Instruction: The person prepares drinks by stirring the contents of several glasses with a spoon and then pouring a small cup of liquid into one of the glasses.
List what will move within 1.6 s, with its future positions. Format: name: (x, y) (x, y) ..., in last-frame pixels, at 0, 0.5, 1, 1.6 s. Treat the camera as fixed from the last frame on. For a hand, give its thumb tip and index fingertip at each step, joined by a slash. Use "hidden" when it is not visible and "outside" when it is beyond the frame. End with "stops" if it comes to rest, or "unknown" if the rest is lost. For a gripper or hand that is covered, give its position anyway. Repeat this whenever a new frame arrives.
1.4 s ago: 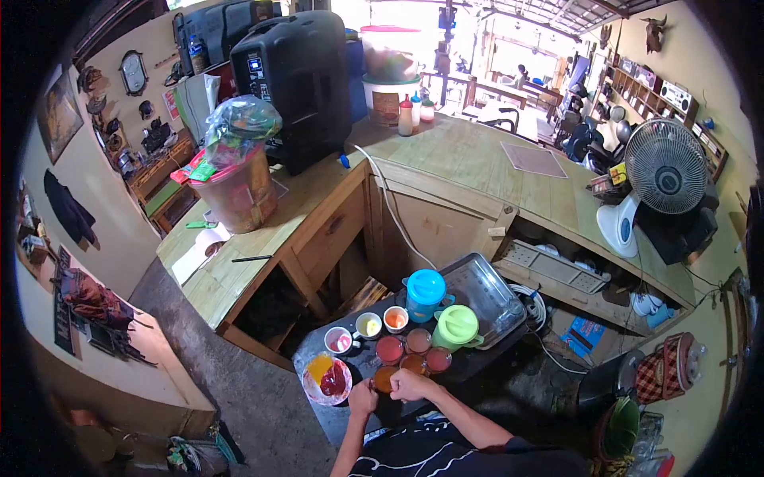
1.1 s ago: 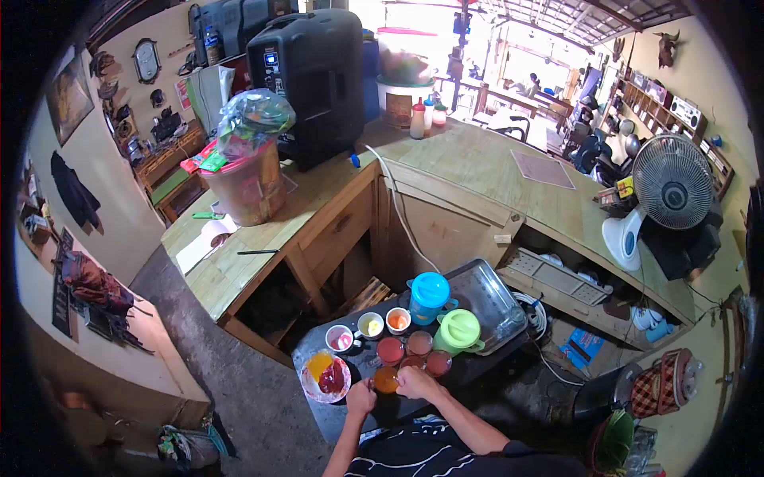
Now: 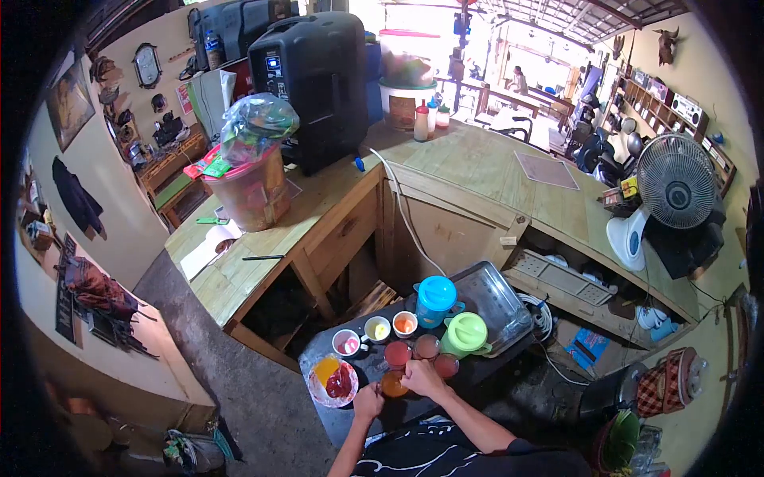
right hand: (402, 379)/(411, 377) (406, 384)/(413, 381) (404, 390)/(411, 387) (398, 397)/(404, 396)

